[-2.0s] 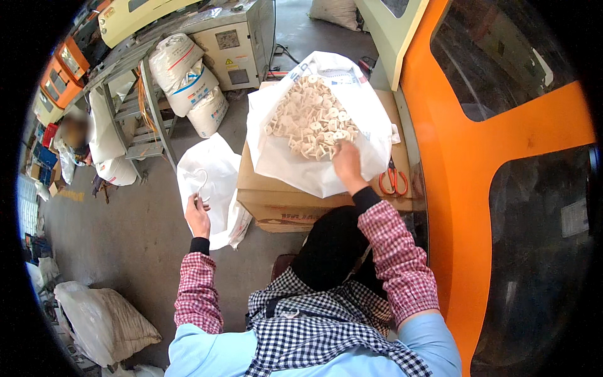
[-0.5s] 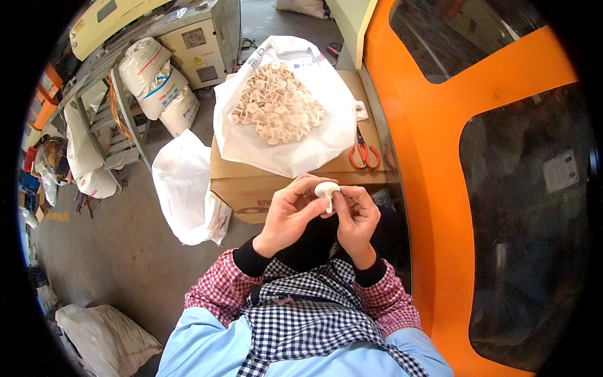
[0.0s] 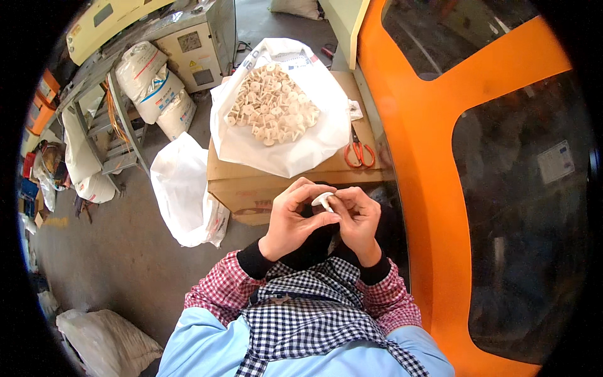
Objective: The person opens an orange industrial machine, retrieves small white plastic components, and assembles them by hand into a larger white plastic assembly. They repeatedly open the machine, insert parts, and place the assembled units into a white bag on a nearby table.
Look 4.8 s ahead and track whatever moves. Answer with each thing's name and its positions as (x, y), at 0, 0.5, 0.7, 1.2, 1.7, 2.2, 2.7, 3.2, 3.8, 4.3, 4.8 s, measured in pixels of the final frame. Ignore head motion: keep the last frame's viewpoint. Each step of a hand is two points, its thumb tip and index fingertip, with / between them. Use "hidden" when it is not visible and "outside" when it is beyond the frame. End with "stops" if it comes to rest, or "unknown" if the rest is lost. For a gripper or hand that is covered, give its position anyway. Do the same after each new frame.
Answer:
orange sliding machine door: (481, 170) (481, 170) (481, 170) (564, 246) hidden hidden (542, 83) (523, 140) stops
branched white molded plastic runner: hidden hidden hidden hidden hidden (554, 177) (561, 214) (311, 146) hidden hidden hidden
left hand: (334, 216)/(331, 190) (269, 135)/(259, 134) (263, 112)/(265, 109) (420, 233)/(424, 227) (490, 290)/(484, 277) (461, 162)/(459, 168) (457, 142)/(454, 158) (287, 147)/(307, 145) (425, 266)/(424, 263) (445, 270)/(441, 267) (462, 263)/(460, 272)
right hand: (333, 199)/(332, 196) (423, 287)/(426, 278) outside outside (491, 338)/(502, 333) (563, 187)/(558, 189) (555, 240)/(553, 232) (325, 175)/(328, 167) (450, 283)/(454, 279) (455, 279)/(459, 276) (462, 282)/(466, 278)

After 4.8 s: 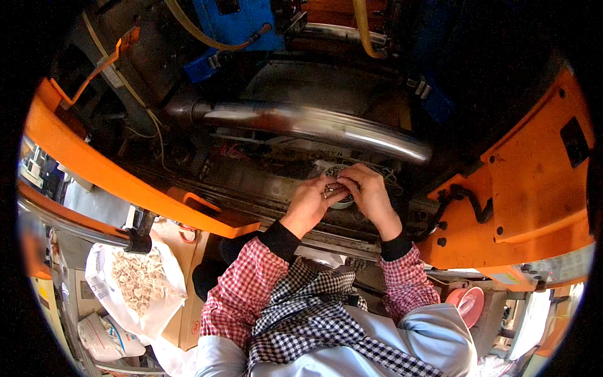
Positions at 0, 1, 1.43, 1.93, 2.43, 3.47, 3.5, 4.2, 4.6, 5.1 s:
handful of small metal inserts: (333, 187) (309, 166) (293, 139) (284, 182) (281, 184) (281, 188) stops
left hand: (323, 173)/(335, 177) (305, 161)/(310, 166) (290, 137)/(298, 139) (282, 173)/(294, 170) (278, 177)/(289, 174) (280, 184)/(290, 174) (281, 184)/(291, 174) stops
right hand: (345, 182)/(343, 174) (319, 169)/(318, 162) (302, 142)/(302, 134) (306, 20)/(308, 17) (301, 14)/(314, 2) (302, 17)/(312, 12) (302, 16)/(312, 11) (305, 15)/(308, 14) (301, 13)/(301, 12) (306, 14)/(304, 20)

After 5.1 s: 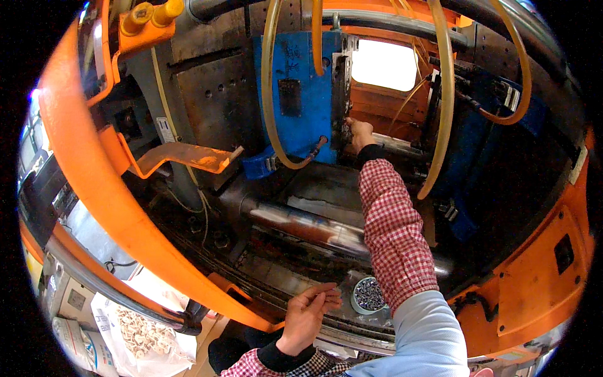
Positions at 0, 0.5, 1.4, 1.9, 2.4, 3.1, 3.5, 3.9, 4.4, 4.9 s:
handful of small metal inserts: (323, 296) (323, 295) (308, 266) (307, 262) (312, 287) (308, 285) (302, 265) (306, 263) (307, 271) (315, 284)
left hand: (322, 292)/(333, 285) (323, 292)/(333, 285) (301, 254)/(317, 264) (299, 251)/(315, 255) (308, 277)/(321, 279) (306, 280)/(315, 273) (296, 257)/(306, 258) (299, 256)/(305, 259) (302, 261)/(313, 257) (315, 280)/(323, 276)
right hand: (350, 118)/(347, 123) (350, 121)/(348, 123) (313, 266)/(312, 254) (350, 158)/(350, 159) (353, 105)/(356, 103) (349, 112)/(356, 99) (314, 220)/(314, 213) (313, 257)/(310, 250) (356, 123)/(356, 119) (352, 88)/(354, 88)

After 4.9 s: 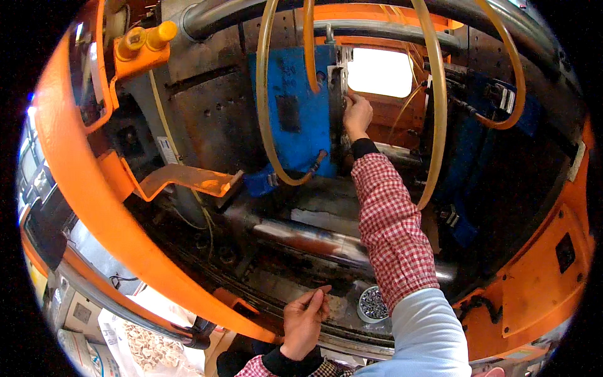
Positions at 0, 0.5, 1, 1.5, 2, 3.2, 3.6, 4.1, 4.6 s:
orange sliding machine door: (99, 221) (99, 221) (99, 221) (99, 221) (99, 221) (111, 179) (119, 125) (279, 102) (367, 150)
handful of small metal inserts: (320, 296) (320, 295) (318, 294) (306, 276) hidden hidden hidden hidden hidden
left hand: (320, 291)/(328, 287) (318, 292)/(327, 287) (315, 288)/(321, 284) (302, 272)/(313, 279) (262, 366)/(211, 373) (204, 308)/(198, 304) (212, 309)/(212, 305) (381, 374)/(379, 366) outside/(465, 364)
right hand: (349, 99)/(351, 98) (347, 94)/(350, 92) (349, 109)/(345, 99) (315, 277)/(313, 269) (352, 101)/(354, 100) (346, 91)/(342, 82) (269, 372)/(272, 361) (268, 376)/(282, 374) (268, 373)/(281, 371)

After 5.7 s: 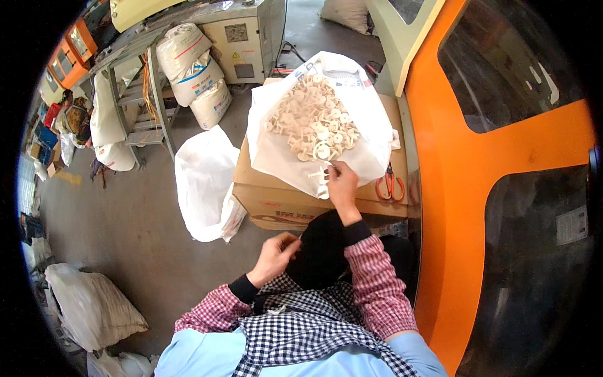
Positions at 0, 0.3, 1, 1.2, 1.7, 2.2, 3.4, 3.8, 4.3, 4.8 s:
branched white molded plastic runner: (323, 172) (321, 188) (321, 208) (317, 203) (305, 200) (298, 180) (317, 185) (298, 170) (314, 180) (329, 200)
white plastic disc with stem: hidden (323, 202) (328, 228) (329, 215) (318, 209) hidden hidden hidden hidden hidden
white plastic disc with stem: (322, 192) (320, 230) (322, 251) (327, 238) (322, 233) (303, 188) (331, 177) (315, 181) hidden hidden
white plastic disc with stem: hidden (316, 172) (325, 192) (321, 180) (304, 181) hidden hidden (291, 150) (314, 167) (338, 194)
white plastic disc with stem: hidden (316, 151) (324, 162) (317, 153) (295, 162) hidden hidden (281, 131) (315, 147) (346, 174)
left hand: (299, 243)/(300, 245) (305, 203)/(319, 207) (324, 220)/(330, 216) (316, 212)/(322, 214) (305, 210)/(311, 208) (294, 193)/(298, 188) (300, 195)/(307, 186) (297, 176)/(304, 181) (305, 185)/(308, 187) (315, 203)/(315, 201)
right hand: (328, 168)/(329, 164) (334, 194)/(327, 187) (326, 216)/(317, 207) (341, 216)/(334, 206) (321, 242)/(325, 222) (320, 180)/(315, 192) (320, 183)/(315, 190) (321, 181)/(314, 184) (344, 135)/(339, 129) (351, 178)/(350, 169)

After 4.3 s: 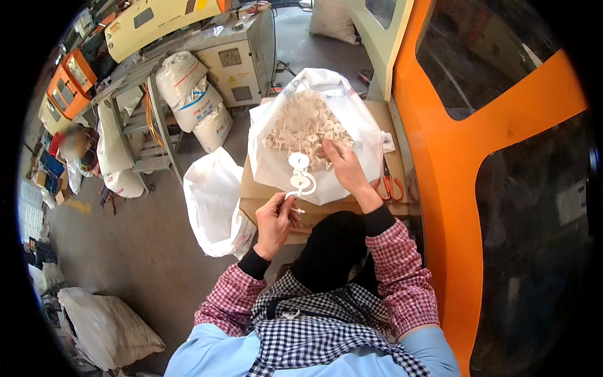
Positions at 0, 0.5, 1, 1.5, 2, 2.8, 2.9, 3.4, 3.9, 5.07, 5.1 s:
branched white molded plastic runner: (301, 192) (316, 209) (300, 210) (300, 204) (304, 208) (310, 229) (289, 206) (290, 212) (307, 225) (238, 221) (236, 221)
white plastic disc with stem: (300, 180) (323, 203) (305, 212) (307, 220) (310, 221) (309, 229) (296, 215) (308, 238) (310, 239) hidden hidden
white plastic disc with stem: (299, 161) (329, 183) (317, 220) (317, 232) (317, 230) (319, 187) hidden hidden hidden hidden hidden
left hand: (293, 198)/(297, 199) (304, 213)/(305, 212) (299, 212)/(312, 212) (302, 220)/(303, 213) (304, 224)/(304, 216) (297, 238)/(303, 227) (288, 218)/(289, 215) (291, 219)/(298, 222) (297, 237)/(299, 227) (235, 219)/(231, 212) (239, 220)/(237, 213)
right hand: (326, 146)/(322, 141) (332, 186)/(332, 177) (315, 225)/(317, 215) (324, 239)/(322, 228) (322, 236)/(323, 221) (320, 171)/(313, 183) (318, 144)/(308, 157) (314, 231)/(314, 227) (315, 228)/(312, 241) (328, 179)/(324, 178) (325, 190)/(321, 190)

